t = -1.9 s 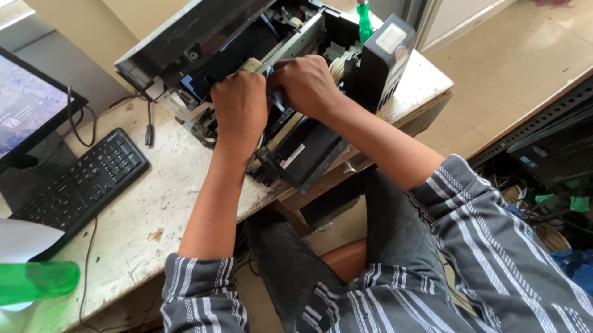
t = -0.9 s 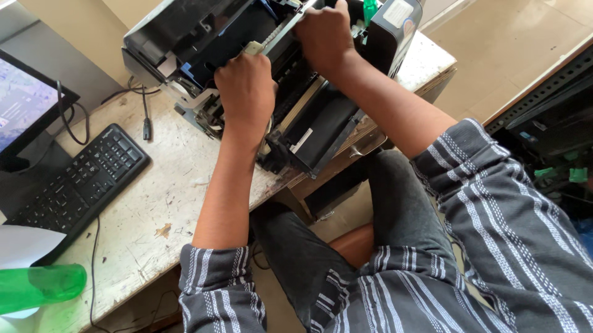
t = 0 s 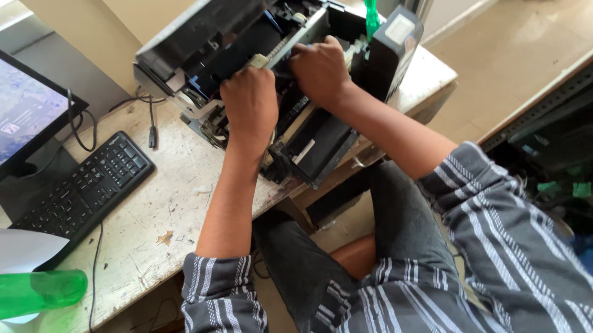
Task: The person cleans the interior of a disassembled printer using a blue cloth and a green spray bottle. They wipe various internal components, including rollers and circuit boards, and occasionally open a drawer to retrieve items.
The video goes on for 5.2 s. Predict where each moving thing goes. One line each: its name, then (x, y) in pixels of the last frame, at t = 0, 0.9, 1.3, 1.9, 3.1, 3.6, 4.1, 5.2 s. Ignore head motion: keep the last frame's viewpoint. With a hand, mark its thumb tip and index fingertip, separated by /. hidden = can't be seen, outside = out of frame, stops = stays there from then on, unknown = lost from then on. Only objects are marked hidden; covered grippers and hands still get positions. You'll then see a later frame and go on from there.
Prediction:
blue checked cloth: (295, 54) (311, 34) (318, 25) (288, 57) (367, 100) (357, 122) (359, 128) (271, 105)
print head carriage with white ribbon cable: hidden hidden hidden hidden (306, 111) (322, 95) (371, 32) (318, 50)
left hand: (258, 78)/(263, 86) (267, 85)/(266, 90) (265, 85)/(263, 89) (263, 76)/(266, 86) (238, 137)/(246, 126) (247, 113)/(259, 111) (324, 41)/(324, 40) (234, 124)/(233, 123)
right hand: (297, 72)/(298, 77) (316, 43)/(321, 46) (313, 51)/(318, 52) (292, 84)/(294, 82) (374, 110)/(373, 109) (376, 124)/(372, 115) (376, 128)/(371, 118) (285, 99)/(286, 100)

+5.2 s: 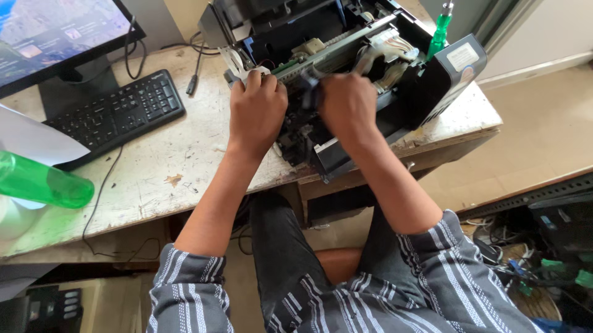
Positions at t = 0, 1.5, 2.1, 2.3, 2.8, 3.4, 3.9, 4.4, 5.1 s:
blue checked cloth: (311, 91) (335, 68) (334, 65) (332, 69) (319, 78) (325, 81) (296, 96) (303, 96) (302, 95)
left hand: (272, 97)/(272, 96) (273, 97)/(274, 95) (272, 96)/(272, 95) (273, 97)/(274, 91) (276, 96)/(277, 89) (275, 96)/(275, 91) (275, 98)/(276, 88) (274, 98)/(276, 88) (266, 93)/(258, 95)
right hand: (327, 89)/(328, 90) (349, 62)/(350, 56) (350, 61)/(349, 55) (346, 63)/(342, 58) (321, 78)/(323, 71) (331, 74)/(333, 69) (302, 85)/(301, 79) (312, 86)/(304, 75) (302, 79)/(301, 79)

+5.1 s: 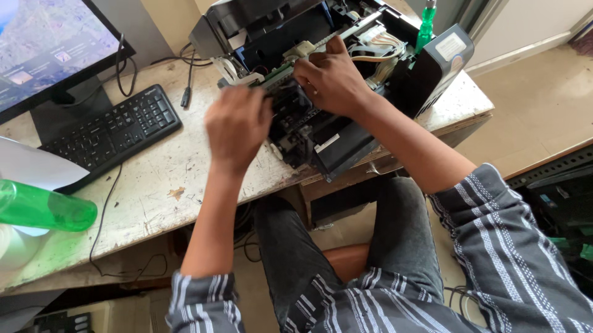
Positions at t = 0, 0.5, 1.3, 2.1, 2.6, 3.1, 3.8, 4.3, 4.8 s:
blue checked cloth: (302, 94) (316, 74) (338, 44) (511, 25) (472, 49) (476, 44) (479, 59) (517, 54) (365, 112)
left hand: (267, 96)/(259, 97) (229, 141)/(214, 134) (233, 143)/(217, 134) (236, 143)/(227, 144) (236, 144)/(230, 147) (238, 144)/(232, 148) (240, 141)/(231, 144) stops
right hand: (301, 79)/(300, 79) (271, 91)/(275, 96) (345, 48)/(345, 48) (534, 23)/(544, 11) (474, 54)/(481, 45) (477, 53)/(487, 46) (489, 54)/(492, 47) (525, 53)/(526, 54) (374, 103)/(378, 95)

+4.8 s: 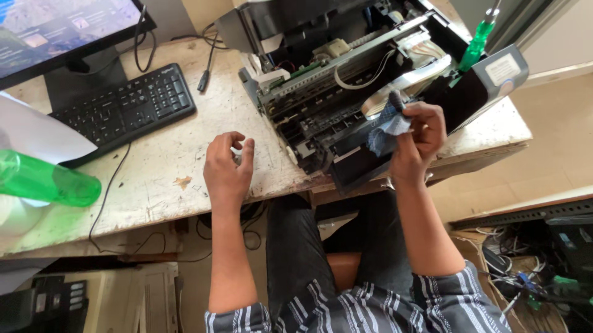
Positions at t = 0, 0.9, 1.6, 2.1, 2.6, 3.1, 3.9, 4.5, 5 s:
blue checked cloth: (389, 127) (385, 137) (525, 124) (508, 126) (349, 101) (311, 94) (307, 103) stops
right hand: (401, 119)/(408, 111) (397, 129)/(404, 122) (552, 120)/(542, 110) (525, 116)/(525, 113) (363, 108)/(379, 107) (308, 101)/(318, 90) (311, 96)/(308, 93) (317, 93)/(311, 92) (316, 102)/(310, 95)

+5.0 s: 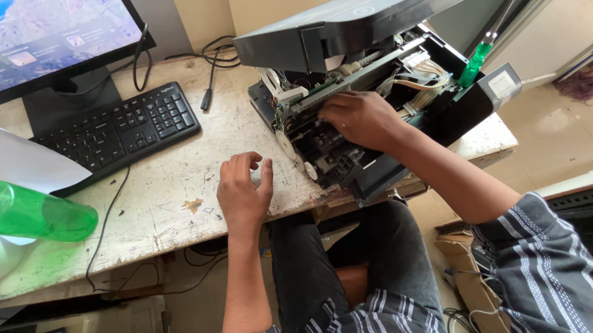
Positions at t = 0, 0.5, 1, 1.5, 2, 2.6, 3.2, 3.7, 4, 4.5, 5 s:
blue checked cloth: (322, 123) (322, 117) (329, 117) (327, 119) (317, 127) (313, 124) (319, 130) (332, 134) (319, 136) (323, 123) (323, 128)
right hand: (329, 123)/(323, 116) (328, 110)/(328, 115) (320, 111)/(332, 113) (311, 118)/(325, 115) (306, 121)/(316, 117) (321, 123)/(312, 123) (314, 121)/(314, 121) (319, 120)/(309, 127) (298, 133)/(311, 126) (294, 137)/(319, 131) (294, 132)/(322, 132)

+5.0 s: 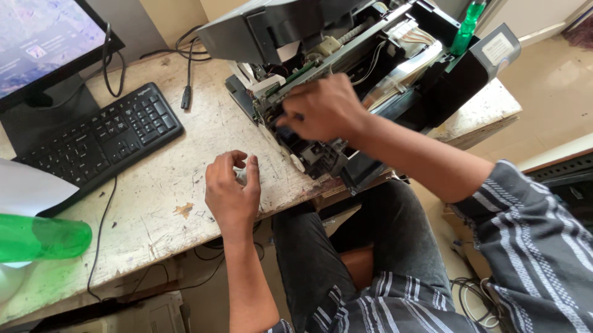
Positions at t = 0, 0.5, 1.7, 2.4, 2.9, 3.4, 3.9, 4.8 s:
blue checked cloth: (295, 120) (317, 109) (361, 74) stops
wooden drawer with metal handle: (395, 175) (395, 175) (395, 175) (395, 175) (417, 171) (415, 173) (457, 194) (466, 212)
left hand: (253, 158)/(244, 163) (253, 158)/(245, 165) (251, 158)/(244, 162) (253, 160)/(245, 165) outside/(367, 276) unknown
right hand: (276, 122)/(306, 119) (313, 92)/(331, 88) (373, 60)/(374, 52) (353, 93)/(356, 84) (409, 192)/(420, 182) (391, 220)/(414, 220) (403, 212)/(413, 211) (474, 167)/(462, 155)

